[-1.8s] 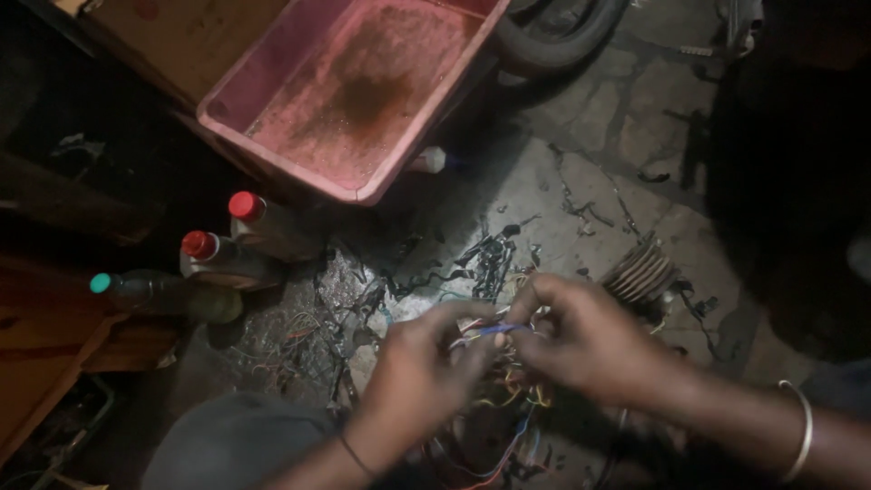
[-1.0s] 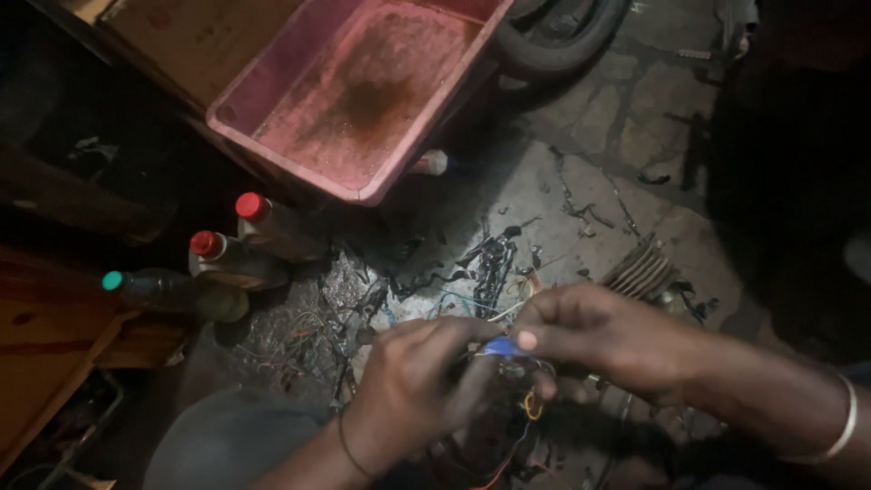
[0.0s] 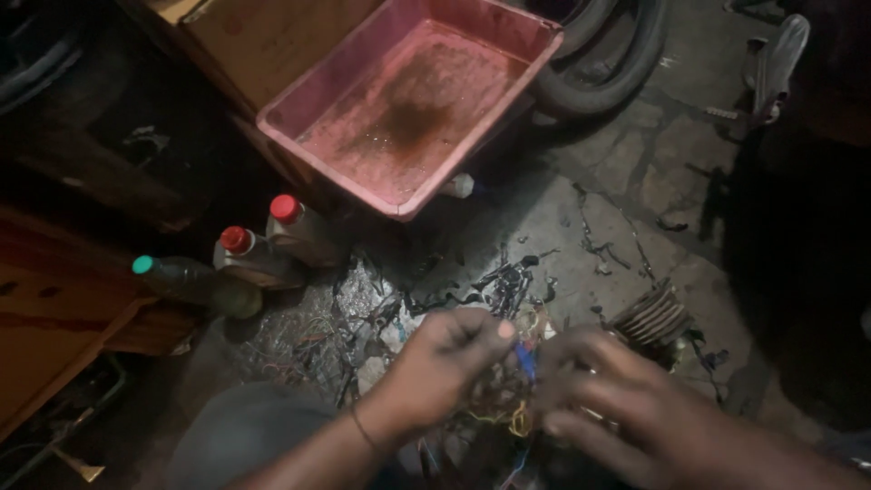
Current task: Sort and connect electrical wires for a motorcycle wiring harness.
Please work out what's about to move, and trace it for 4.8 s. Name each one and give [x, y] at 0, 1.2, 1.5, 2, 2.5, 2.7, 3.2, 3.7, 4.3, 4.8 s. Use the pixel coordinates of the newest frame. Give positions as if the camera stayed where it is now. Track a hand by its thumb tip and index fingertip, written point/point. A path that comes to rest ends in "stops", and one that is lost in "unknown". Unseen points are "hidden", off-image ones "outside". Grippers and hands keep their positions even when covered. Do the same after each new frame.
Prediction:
multicolored wiring harness: [506, 415] [541, 428] [537, 407] [501, 409] [534, 424] [532, 425] [530, 424] [534, 399] [535, 417] [531, 404]
piece of blue tape: [525, 361] [524, 340] [532, 324] [529, 365] [532, 356] [535, 358] [519, 354] [545, 361] [559, 326] [559, 293]
left hand: [511, 332]/[509, 365] [512, 345]/[506, 329] [515, 344]/[515, 325] [514, 336]/[506, 365] [529, 387]/[504, 374] [524, 378]/[514, 367] [530, 373]/[535, 360] [506, 370]/[498, 363] [529, 376]/[526, 358] [522, 346]/[520, 358]
right hand: [557, 422]/[550, 403] [548, 350]/[532, 365] [556, 339]/[550, 327] [560, 393]/[552, 381] [559, 399]/[549, 379] [561, 390]/[557, 368] [549, 377]/[539, 341] [559, 376]/[558, 362] [567, 315]/[558, 305] [583, 288]/[582, 269]

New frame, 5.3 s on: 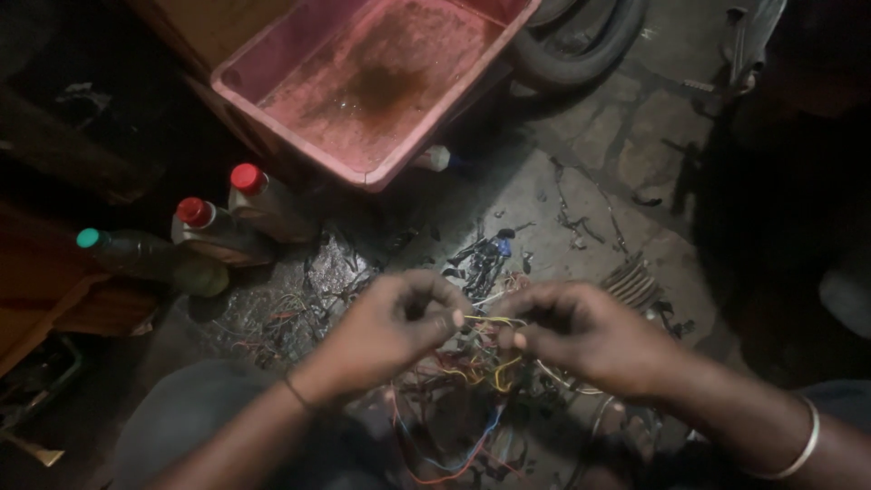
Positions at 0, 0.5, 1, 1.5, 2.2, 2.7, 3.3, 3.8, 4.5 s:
multicolored wiring harness: [479, 374] [478, 362] [453, 348] [452, 361] [481, 405] [469, 396] [477, 409] [480, 398] [491, 378]
piece of blue tape: hidden hidden hidden hidden hidden [489, 333] [514, 339] [514, 342] [518, 356]
left hand: [465, 321]/[466, 316] [450, 299]/[449, 292] [417, 260]/[414, 252] [394, 300]/[390, 295] [492, 387]/[475, 382] [480, 358]/[479, 351] [491, 349]/[501, 366] [495, 361]/[494, 361] [498, 366]/[486, 357]
right hand: [511, 342]/[489, 327] [527, 324]/[511, 293] [503, 372]/[488, 327] [518, 405]/[497, 374] [514, 361]/[479, 326] [515, 374]/[507, 349] [538, 353]/[516, 339] [539, 358]/[529, 320] [538, 347]/[534, 351]

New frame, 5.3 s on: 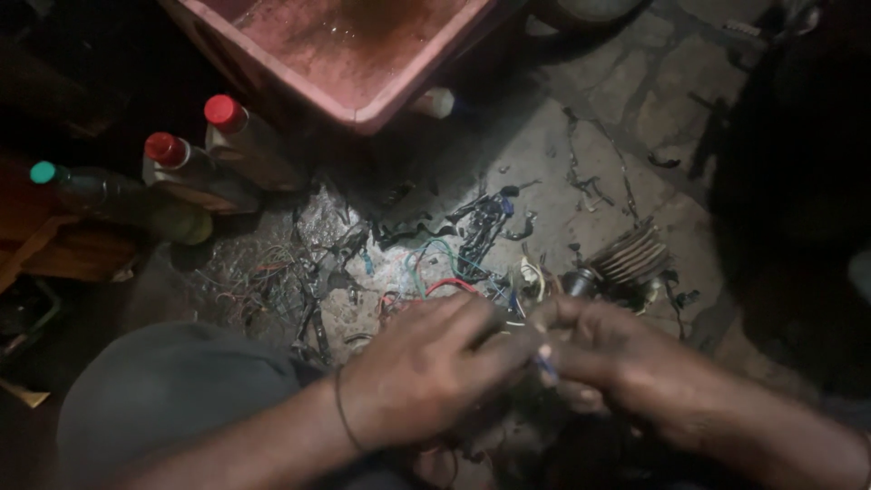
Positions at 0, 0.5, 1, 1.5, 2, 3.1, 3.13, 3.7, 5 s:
multicolored wiring harness: [490, 310] [462, 346] [474, 307] [466, 363] [484, 361] [502, 338] [503, 336] [489, 347] [422, 312]
piece of blue tape: [546, 365] [503, 356] [533, 327] [498, 339] [525, 312] hidden hidden hidden hidden
left hand: [503, 370]/[535, 336] [483, 348]/[491, 363] [496, 360]/[505, 330] [479, 329]/[486, 342] [496, 342]/[502, 331] [496, 355]/[498, 341] [496, 357]/[497, 341] [470, 303]/[486, 308] [353, 220]/[345, 226]
right hand: [533, 354]/[525, 360] [537, 393]/[509, 335] [544, 311]/[543, 320] [543, 364]/[511, 307] [538, 302]/[536, 313] [563, 266]/[564, 264] [556, 268]/[562, 259] [550, 288]/[537, 287] [708, 145]/[737, 135]

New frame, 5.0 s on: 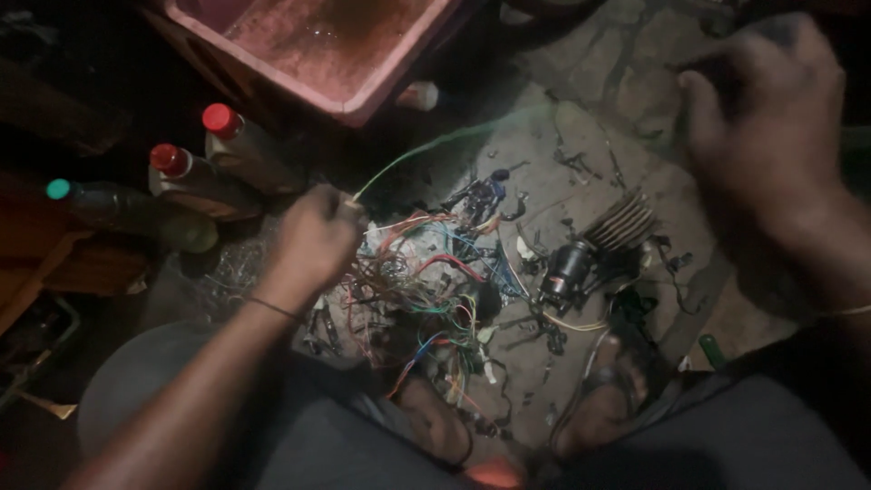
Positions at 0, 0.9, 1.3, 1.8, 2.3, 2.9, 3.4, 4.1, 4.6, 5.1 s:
multicolored wiring harness: [429, 286] [413, 286] [435, 202] [381, 242] [415, 213] [413, 216] [409, 223] [396, 233] stops
piece of blue tape: hidden hidden [711, 122] [685, 178] [599, 204] [598, 205] [582, 244] [571, 261] [565, 268] [570, 259]
green wire: hidden hidden [644, 122] [646, 159] [647, 198] [636, 298] [603, 319] [610, 337] [608, 333] [606, 330]
left hand: [357, 204]/[350, 211] [272, 209]/[274, 182] [347, 287]/[334, 281] [648, 233]/[659, 121] [587, 221]/[574, 200] [575, 227]/[570, 233] [581, 254]/[564, 263] [569, 284]/[557, 283] [581, 300]/[568, 312] [553, 268]/[550, 250]
right hand: [681, 102]/[707, 90] [527, 260]/[533, 252] [713, 155]/[690, 133] [702, 193]/[672, 157] [672, 194]/[650, 186] [656, 226]/[639, 192] [654, 277]/[608, 238] [601, 251]/[583, 241] [598, 274]/[588, 260] [600, 262]/[582, 261]

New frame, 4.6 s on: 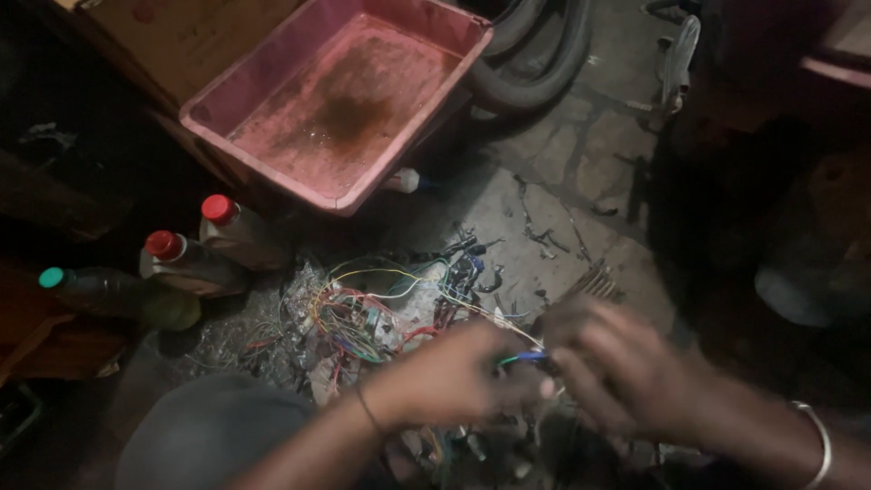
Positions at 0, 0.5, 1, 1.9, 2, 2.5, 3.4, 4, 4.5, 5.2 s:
multicolored wiring harness: [374, 327] [373, 330] [368, 329] [375, 328] [378, 328] [378, 321] [380, 330] [398, 323] [389, 329] [379, 330]
piece of blue tape: [531, 357] [535, 347] [536, 355] [537, 368] [542, 369] [533, 363] [553, 383] [551, 377] [544, 386] [544, 394]
green wire: [573, 418] [571, 414] [634, 449] [586, 428] [592, 431] hidden hidden hidden hidden [567, 383]
left hand: [546, 388]/[536, 398] [519, 359]/[516, 341] [526, 362]/[514, 363] [514, 355]/[504, 362] [518, 358]/[506, 363] [515, 352]/[495, 367] [521, 363]/[524, 372] [520, 398]/[525, 355] [528, 397]/[524, 359] [520, 419]/[513, 405]
right hand: [559, 362]/[549, 349] [561, 349]/[546, 346] [559, 385]/[546, 356] [555, 366]/[533, 388] [563, 347]/[535, 384] [537, 383]/[536, 383] [580, 400]/[557, 399] [580, 444]/[557, 399] [558, 414]/[535, 408] [571, 411]/[553, 359]

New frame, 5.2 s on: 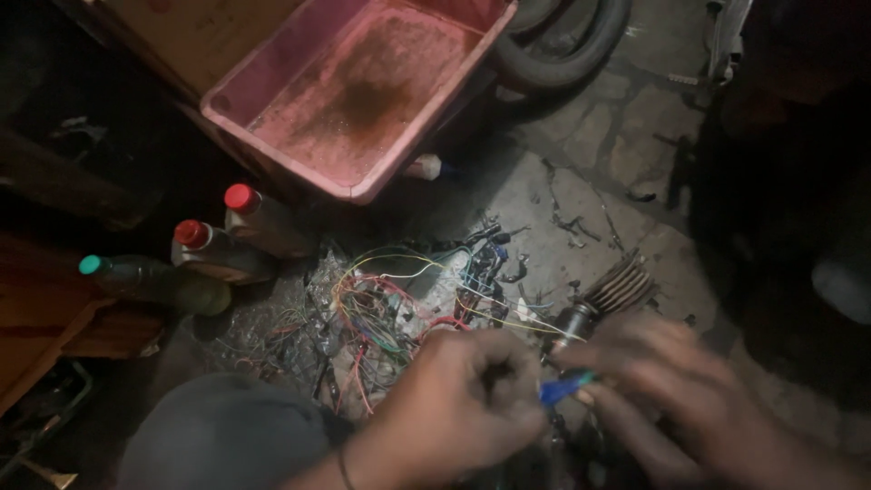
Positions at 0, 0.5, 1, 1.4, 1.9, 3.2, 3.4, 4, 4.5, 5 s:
multicolored wiring harness: [388, 321] [394, 323] [383, 318] [389, 323] [376, 320] [368, 314] [375, 312] [376, 327] [424, 362] [424, 362]
piece of blue tape: [559, 389] [557, 386] [552, 367] [547, 358] [541, 347] [538, 358] [555, 324] [525, 354] hidden hidden
green wire: [585, 378] [550, 381] [519, 383] [487, 452] [467, 457] [455, 447] [578, 340] [562, 335] [504, 233] [495, 231]
left hand: [533, 415]/[527, 401] [539, 401]/[531, 390] [544, 393]/[531, 348] [539, 392]/[543, 383] [533, 367]/[528, 337] [525, 361]/[534, 370] [528, 364]/[534, 312] [509, 351]/[516, 332] [364, 239]/[370, 230] [325, 232]/[321, 219]
right hand: [589, 408]/[569, 353] [582, 427]/[564, 366] [575, 388]/[568, 378] [588, 409]/[548, 376] [566, 350]/[560, 334] [562, 354]/[549, 334] [572, 308]/[570, 324] [577, 306]/[566, 274] [648, 295]/[634, 289] [713, 269]/[705, 267]

